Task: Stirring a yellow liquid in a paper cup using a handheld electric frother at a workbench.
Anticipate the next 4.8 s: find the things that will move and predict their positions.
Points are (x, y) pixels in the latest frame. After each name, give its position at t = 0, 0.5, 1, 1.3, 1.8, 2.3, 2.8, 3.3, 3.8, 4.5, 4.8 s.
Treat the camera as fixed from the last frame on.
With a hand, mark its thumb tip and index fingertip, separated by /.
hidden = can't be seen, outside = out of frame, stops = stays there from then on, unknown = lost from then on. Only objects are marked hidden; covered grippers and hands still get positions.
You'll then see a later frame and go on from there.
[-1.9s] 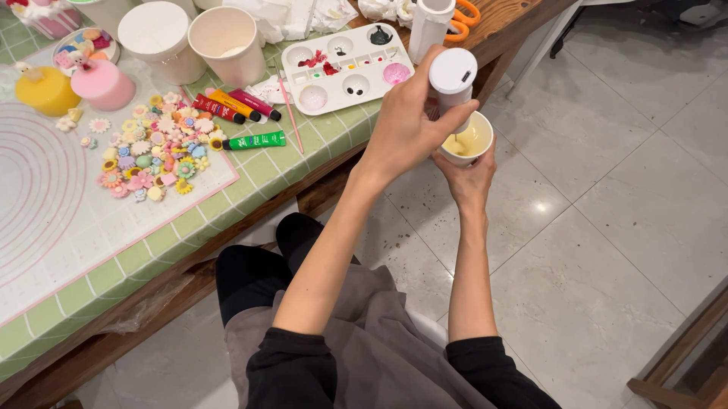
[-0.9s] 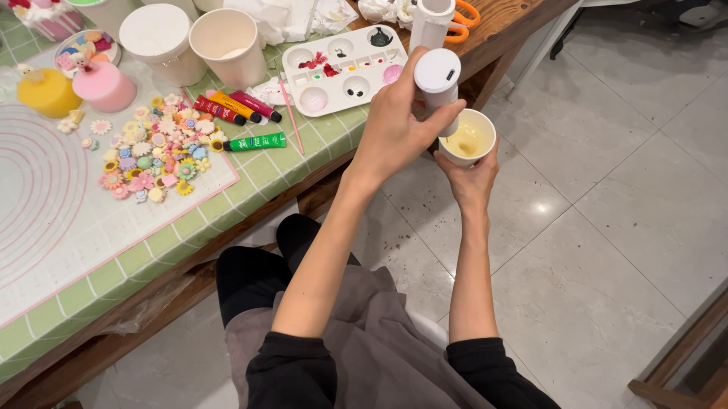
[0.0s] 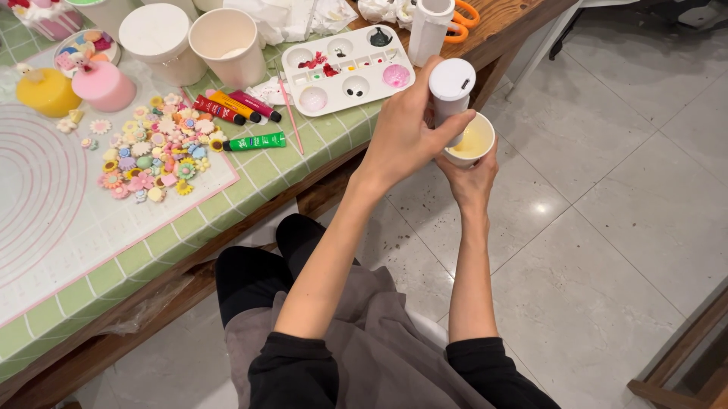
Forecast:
left hand: (474, 116)/(448, 61) (474, 114)/(449, 60) (478, 120)/(457, 64) (473, 118)/(448, 61) (475, 117)/(452, 66) (479, 119)/(461, 75) (470, 118)/(453, 71) (472, 119)/(450, 66) (471, 119)/(447, 63) (474, 119)/(454, 68) (473, 120)/(454, 72)

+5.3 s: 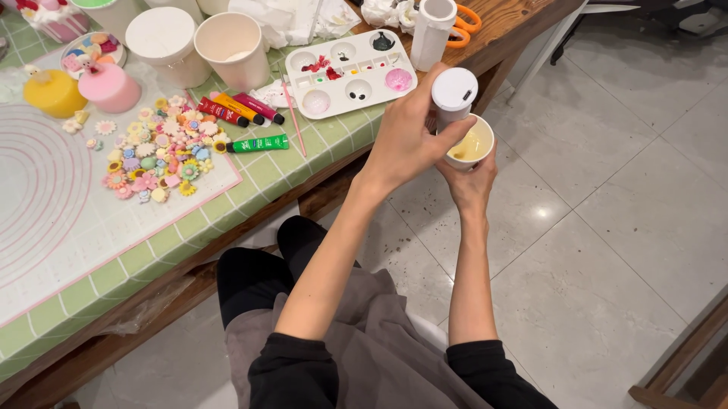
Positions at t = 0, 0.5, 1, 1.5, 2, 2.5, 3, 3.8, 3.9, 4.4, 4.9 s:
white handheld electric frother: (454, 103) (451, 102) (451, 103) (450, 104) (451, 105) (443, 105) (440, 103) (439, 103) (439, 103) (440, 108) (436, 111)
left hand: (475, 123)/(455, 82) (473, 120)/(453, 72) (472, 122)/(452, 76) (472, 122)/(451, 73) (473, 122)/(453, 77) (465, 122)/(443, 76) (463, 121)/(442, 74) (461, 120)/(439, 70) (461, 121)/(441, 72) (462, 124)/(441, 79) (458, 127)/(434, 84)

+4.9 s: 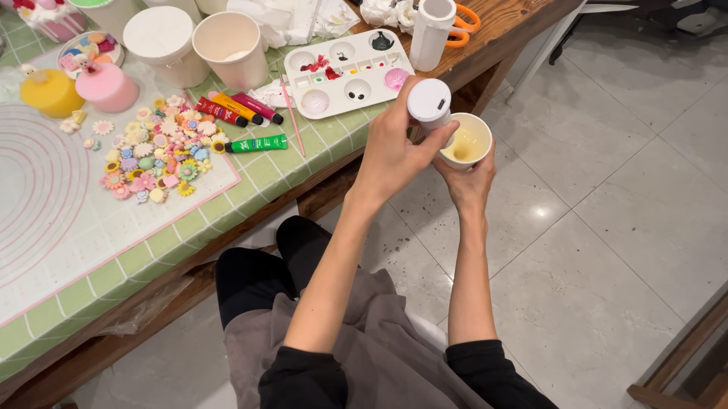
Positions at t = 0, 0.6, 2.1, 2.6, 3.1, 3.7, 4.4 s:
white handheld electric frother: (433, 111) (426, 111) (434, 113) (424, 121) (407, 139) (398, 145) (396, 146)
left hand: (455, 127)/(432, 84) (448, 125)/(425, 89) (458, 128)/(432, 90) (451, 135)/(421, 101) (434, 148)/(411, 124) (424, 151)/(403, 131) (420, 151)/(398, 130)

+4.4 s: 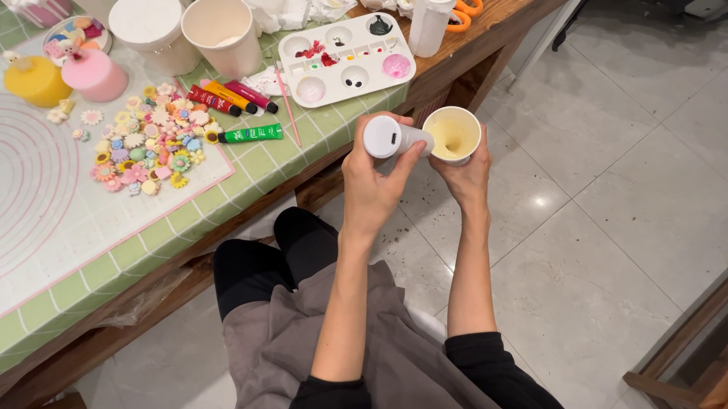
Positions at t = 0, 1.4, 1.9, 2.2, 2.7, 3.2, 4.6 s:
white handheld electric frother: (396, 139) (395, 138) (394, 138) (395, 138) (395, 138) (395, 138) (429, 98)
left hand: (421, 144)/(398, 122) (421, 142)/(399, 122) (420, 143)/(398, 122) (421, 143)/(398, 121) (422, 143)/(399, 120) (421, 143)/(399, 121) (452, 114)/(427, 64)

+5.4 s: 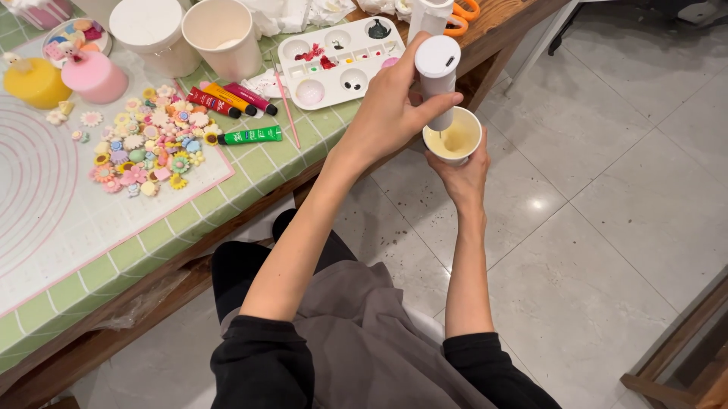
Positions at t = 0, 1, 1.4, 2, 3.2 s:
white handheld electric frother: (438, 80) (431, 84) (433, 80) (433, 73) (420, 79)
left hand: (461, 101)/(444, 44) (453, 101)/(434, 40) (457, 97)/(430, 31) (456, 88)/(428, 23) (444, 93)/(419, 34)

